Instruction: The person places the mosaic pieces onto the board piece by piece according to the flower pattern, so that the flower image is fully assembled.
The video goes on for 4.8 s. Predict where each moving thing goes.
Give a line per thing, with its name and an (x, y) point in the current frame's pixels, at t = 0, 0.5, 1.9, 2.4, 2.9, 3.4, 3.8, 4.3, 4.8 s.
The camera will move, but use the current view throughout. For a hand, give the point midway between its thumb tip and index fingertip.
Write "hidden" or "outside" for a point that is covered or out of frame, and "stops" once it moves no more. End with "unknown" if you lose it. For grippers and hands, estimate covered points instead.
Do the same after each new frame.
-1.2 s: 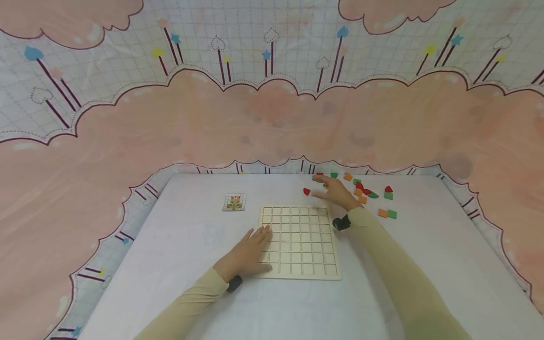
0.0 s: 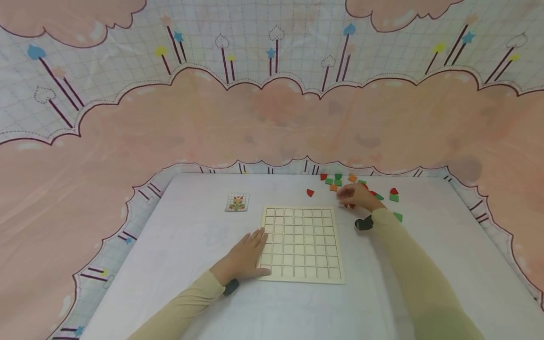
red triangle tile: (345, 204) (345, 203) (325, 201) (301, 213) (298, 218) stops
right hand: (331, 199) (338, 204) (319, 202) (297, 215) (292, 221) (293, 221) (293, 220) (295, 218) (327, 207)

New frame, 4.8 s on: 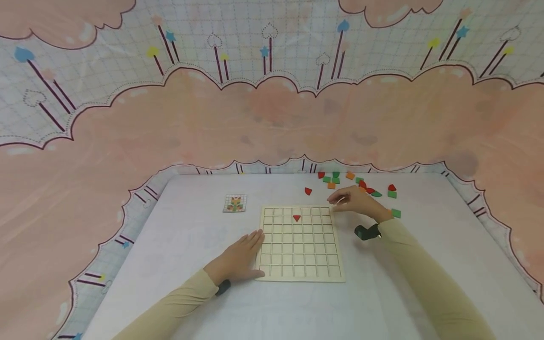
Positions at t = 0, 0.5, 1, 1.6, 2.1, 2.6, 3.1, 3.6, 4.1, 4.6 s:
red quarter-circle tile: (351, 202) (351, 202) (351, 202) (350, 204) (351, 204) (332, 206) (309, 216) stops
right hand: (324, 205) (345, 202) (346, 202) (345, 204) (346, 206) (327, 207) (305, 216) (302, 220) (302, 220) (301, 195)

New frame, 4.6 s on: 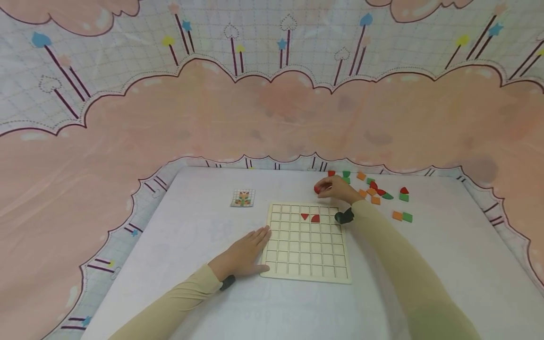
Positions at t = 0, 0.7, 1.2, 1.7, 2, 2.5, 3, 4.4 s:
red quarter-circle tile: (317, 189) (317, 190) (321, 195) (319, 197) (319, 197) (321, 198) (322, 197) (296, 216)
right hand: (311, 193) (308, 192) (319, 196) (313, 197) (312, 198) (316, 198) (316, 198) (290, 217)

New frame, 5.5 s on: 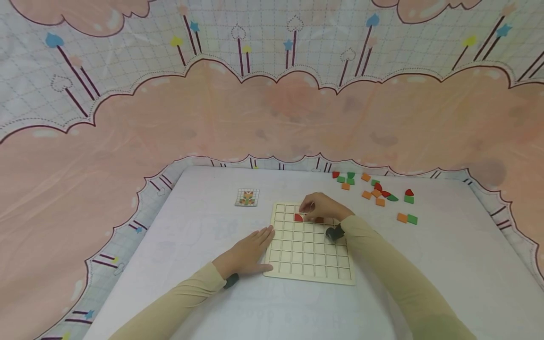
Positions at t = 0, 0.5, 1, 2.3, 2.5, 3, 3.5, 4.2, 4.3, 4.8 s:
orange square tile: (380, 202) (380, 202) (380, 202) (380, 202) (380, 202) (380, 202) (378, 204) (378, 205) (378, 205) (353, 206)
right hand: (296, 216) (318, 210) (367, 200) (384, 198) (385, 200) (376, 201) (371, 206) (371, 208) (371, 208) (348, 208)

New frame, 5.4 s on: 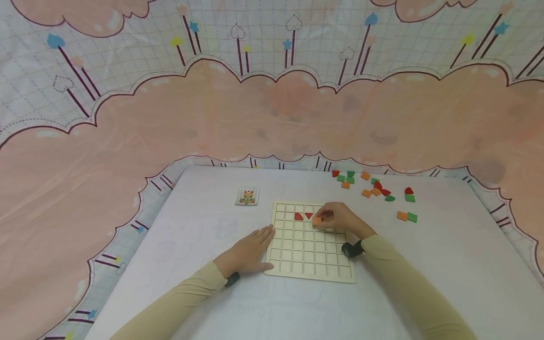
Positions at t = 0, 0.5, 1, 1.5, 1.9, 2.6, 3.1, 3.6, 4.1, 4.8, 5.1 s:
orange square tile: (402, 216) (402, 216) (402, 216) (402, 216) (402, 216) (402, 216) (402, 216) (401, 216) (396, 217) (391, 217) (391, 217)
right hand: (312, 222) (304, 225) (304, 226) (318, 221) (359, 210) (406, 205) (400, 216) (398, 214) (391, 218) (384, 217) (384, 219)

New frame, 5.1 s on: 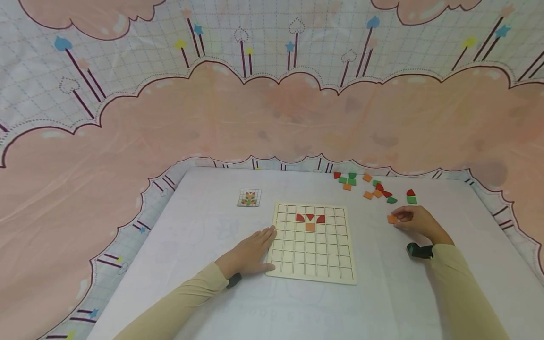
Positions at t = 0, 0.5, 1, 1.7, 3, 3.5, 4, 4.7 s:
orange square tile: (393, 219) (393, 219) (393, 219) (386, 215) (323, 226) stops
right hand: (386, 221) (387, 222) (387, 222) (379, 217) (318, 227) (316, 229) (316, 229) (350, 200)

